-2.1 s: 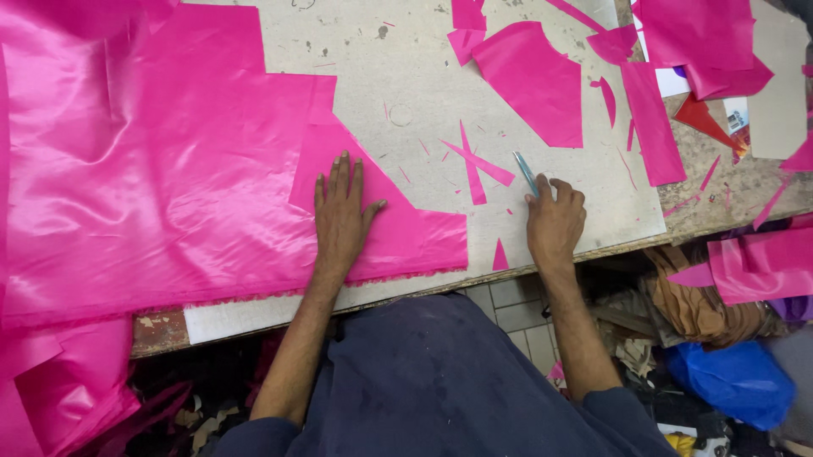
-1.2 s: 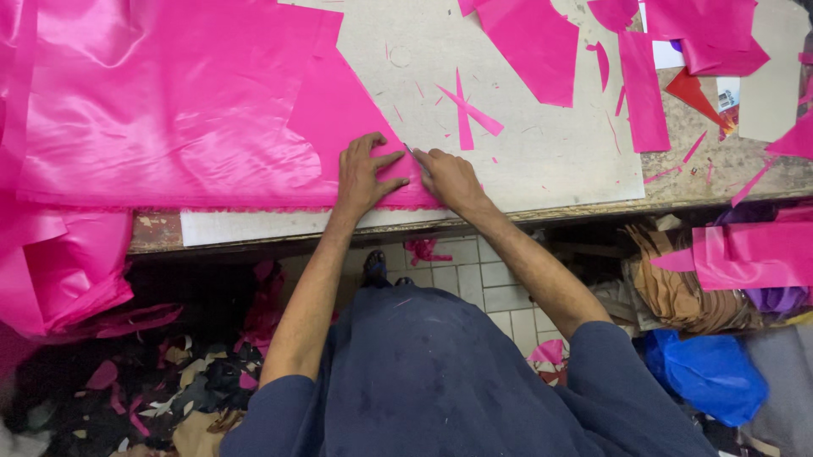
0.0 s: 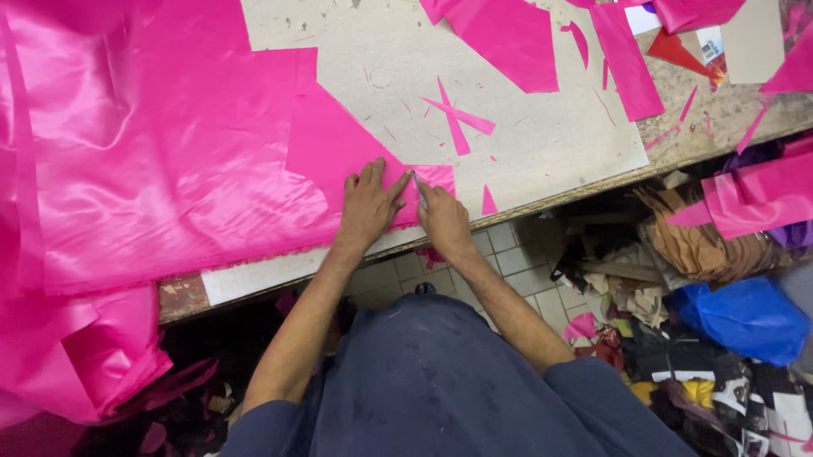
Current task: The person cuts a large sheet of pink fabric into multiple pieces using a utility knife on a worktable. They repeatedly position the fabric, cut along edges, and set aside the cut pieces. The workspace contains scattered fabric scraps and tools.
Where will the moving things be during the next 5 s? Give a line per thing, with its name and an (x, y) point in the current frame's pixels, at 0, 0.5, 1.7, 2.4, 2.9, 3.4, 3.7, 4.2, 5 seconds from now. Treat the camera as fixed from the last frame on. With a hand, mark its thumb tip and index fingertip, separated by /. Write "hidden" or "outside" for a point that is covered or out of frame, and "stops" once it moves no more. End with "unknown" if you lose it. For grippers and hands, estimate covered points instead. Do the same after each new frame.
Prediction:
teal utility knife: (420, 190) (422, 245) (301, 79) (324, 83) (381, 160) (290, 120) (297, 122) (298, 125) (301, 178)
large pink fabric sheet: (171, 152) (180, 152) (162, 153) (165, 152) (166, 141) (161, 86) (157, 81) (177, 90) (142, 128)
pink fabric template piece: (337, 146) (343, 155) (362, 170) (362, 173) (358, 162) (371, 171) (375, 176) (381, 175) (358, 152)
left hand: (405, 203)/(409, 169) (413, 210)/(413, 171) (368, 162)/(318, 108) (364, 164)/(314, 108) (337, 137)/(319, 113) (323, 101)/(329, 103) (335, 102)/(344, 108) (328, 132)/(340, 126) (321, 176)/(339, 161)
right hand: (419, 205)/(420, 181) (421, 266)/(424, 240) (324, 83)/(296, 79) (344, 94)/(323, 84) (399, 172)/(395, 156) (310, 138)/(318, 118) (319, 146)/(326, 125) (320, 152)/(327, 133) (337, 195)/(327, 186)

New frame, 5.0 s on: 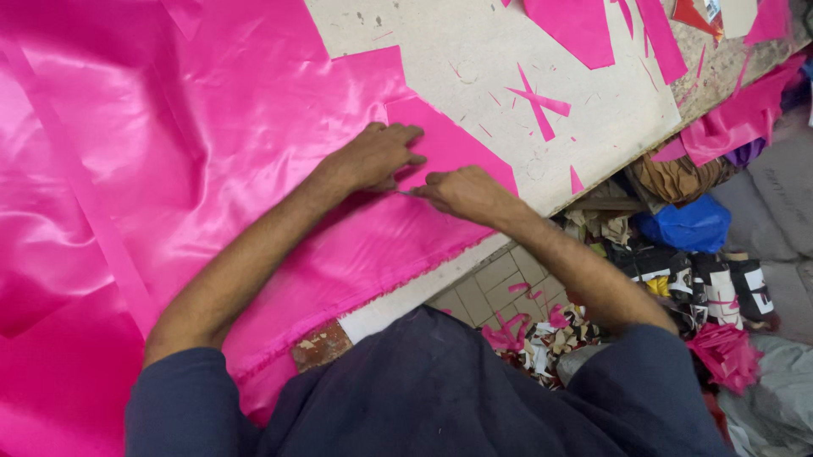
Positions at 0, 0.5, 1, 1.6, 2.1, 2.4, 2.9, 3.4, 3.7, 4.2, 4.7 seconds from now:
teal utility knife: (417, 194) (414, 183) (447, 220) (460, 226) (448, 215) (486, 202) (541, 139) (580, 131) stops
large pink fabric sheet: (222, 171) (234, 188) (228, 192) (226, 176) (254, 194) (254, 195) (260, 192) (229, 197) (232, 201) (239, 194) (239, 194)
pink fabric template piece: (445, 152) (437, 146) (444, 163) (443, 161) (436, 160) (437, 158) (445, 163) (433, 158) (484, 105) (500, 97) (506, 95)
left hand: (406, 184)/(422, 164) (404, 204)/(415, 178) (400, 204)/(414, 179) (395, 204)/(409, 176) (442, 215)/(442, 191) (439, 214)/(436, 191) (438, 201)/(437, 173) (375, 184)/(351, 154) (377, 193)/(355, 159) (450, 166)/(442, 142) (465, 153)/(439, 115)
right hand: (431, 201)/(414, 193) (433, 193)/(413, 184) (449, 234)/(440, 214) (472, 235)/(458, 223) (472, 220)/(456, 214) (505, 206)/(492, 199) (549, 148)/(546, 128) (464, 164)/(471, 157) (511, 117)/(520, 110) (503, 145)/(506, 130) (483, 165)/(488, 142)

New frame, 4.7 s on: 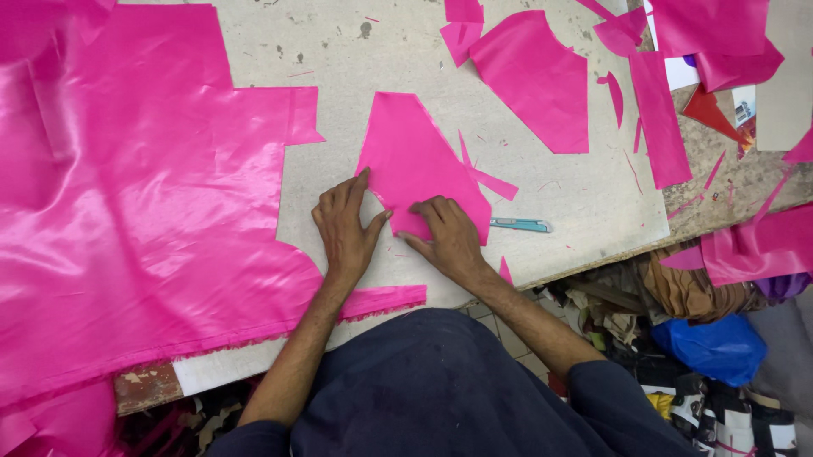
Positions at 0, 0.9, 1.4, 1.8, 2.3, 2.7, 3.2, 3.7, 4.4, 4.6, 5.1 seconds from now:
teal utility knife: (521, 225) (521, 225) (521, 225) (521, 225) (521, 225) (521, 225) (525, 218) (588, 175) (587, 191) stops
pink fabric template piece: (419, 169) (423, 147) (505, 124) (525, 80) (555, 95) (567, 82) (580, 79) stops
shiny pink fabric panel: hidden (419, 216) (444, 168) (444, 168) (444, 168) (444, 168) (444, 168) (444, 168) (417, 169) (420, 164) (485, 105)
matte pink fabric panel: (536, 79) (536, 79) (536, 79) (555, 86) (581, 95) (589, 83) hidden hidden hidden hidden hidden
left hand: (392, 215)/(364, 170) (400, 196)/(392, 133) (481, 106)/(476, 86) (503, 48)/(481, 1) (560, 81)/(556, 58) outside outside outside outside outside (128, 349)/(62, 337)
right hand: (406, 233)/(415, 210) (446, 191)/(446, 185) (523, 158)/(531, 141) (568, 99)/(578, 75) (560, 102)/(608, 32) (587, 111)/(628, 57) (529, 225)/(518, 204) (579, 192)/(580, 167) (466, 210)/(486, 208) (474, 207)/(487, 197) (551, 116)/(560, 100)

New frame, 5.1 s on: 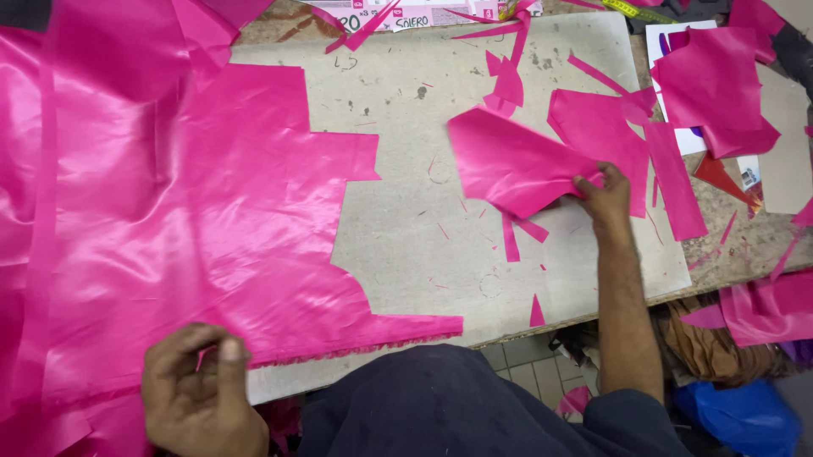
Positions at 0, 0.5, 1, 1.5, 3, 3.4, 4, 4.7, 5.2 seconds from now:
large pink fabric sheet: (197, 222) (204, 227) (207, 224) (208, 228) (205, 205) (199, 201) (189, 206) (197, 196) (213, 263)
shiny pink fabric panel: (514, 163) (583, 147) stops
left hand: (222, 341)/(174, 324) (231, 344)/(202, 350) (236, 344)/(203, 350) (204, 319)/(146, 358) (183, 327)/(144, 348) (181, 297)/(163, 299) (196, 299)/(194, 290) (231, 282)/(210, 283) (268, 347)/(260, 332)
right hand: (574, 175)/(582, 162) (582, 175)/(624, 150) (400, 346)/(391, 308) (348, 330)/(320, 316) (366, 314)/(334, 294) (379, 293)/(351, 278) (393, 327)/(382, 295) (396, 319)/(379, 298) (393, 442)/(381, 424)

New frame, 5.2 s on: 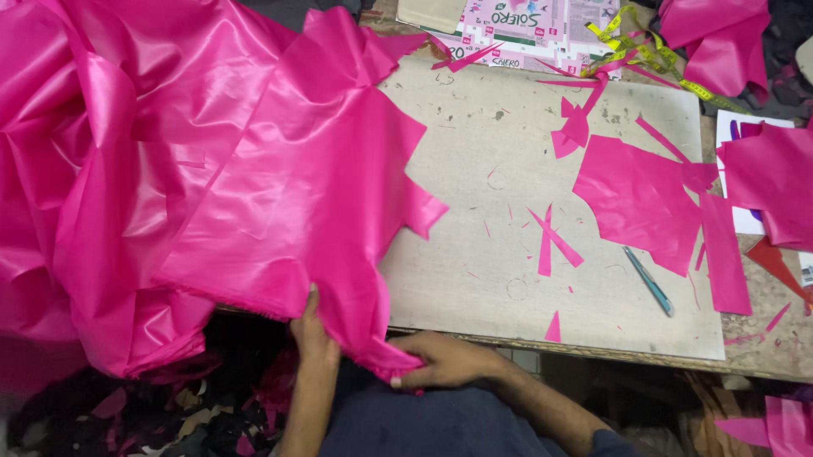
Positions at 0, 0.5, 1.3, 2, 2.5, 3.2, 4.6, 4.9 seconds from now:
large pink fabric sheet: (299, 203) (301, 322) (334, 319) (328, 194) (329, 196) (335, 207) (331, 200) (330, 199)
left hand: (315, 285)/(310, 275) (233, 448)/(221, 427) (156, 426)/(146, 407) (241, 126)/(218, 119) (408, 221)/(417, 182) (373, 112)/(367, 108) (490, 240)/(499, 198) (482, 259)/(497, 202)
right hand: (396, 387)/(388, 376) (433, 218)/(437, 189) (486, 219)/(480, 197) (511, 239)/(535, 227) (497, 279)/(544, 259) (496, 310)/(510, 308) (481, 333)/(489, 313) (473, 349)/(479, 333)

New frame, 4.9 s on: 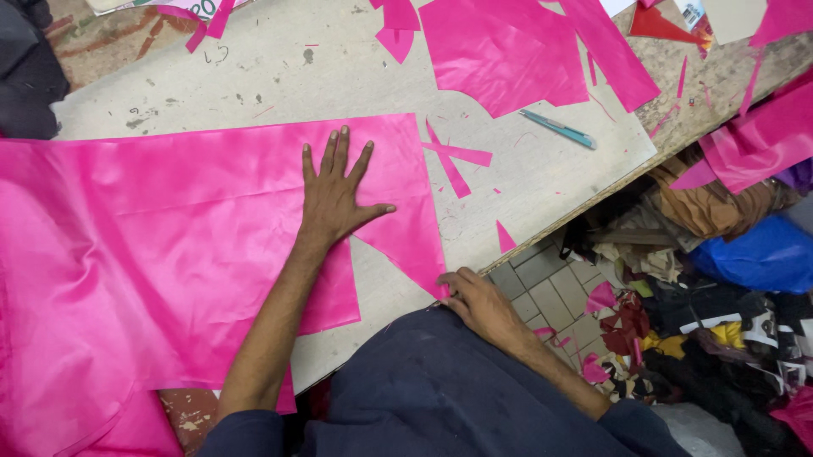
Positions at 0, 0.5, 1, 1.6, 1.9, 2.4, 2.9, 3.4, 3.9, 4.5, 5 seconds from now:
large pink fabric sheet: (216, 248) (218, 242) (190, 245) stops
shiny pink fabric panel: (504, 51) (504, 51) (491, 44) (505, 109) (489, 167) (366, 176) (368, 183) (359, 177) stops
left hand: (396, 210)/(369, 143) (410, 192)/(382, 139) (539, 261)/(537, 236) (525, 121)/(547, 80) (442, 138)/(439, 119) (311, 146)/(303, 143) (300, 137)/(287, 132) (281, 136)/(270, 133) (285, 137)/(273, 135) (287, 136)/(278, 134) (286, 134)/(280, 130)
right hand: (444, 300)/(440, 281) (544, 174)/(542, 159) (520, 59)/(536, 40) (557, 116)/(558, 109) (529, 200)/(532, 108) (410, 236)/(412, 193) (422, 235)/(417, 223) (409, 229)/(405, 219) (413, 236)/(408, 226) stops

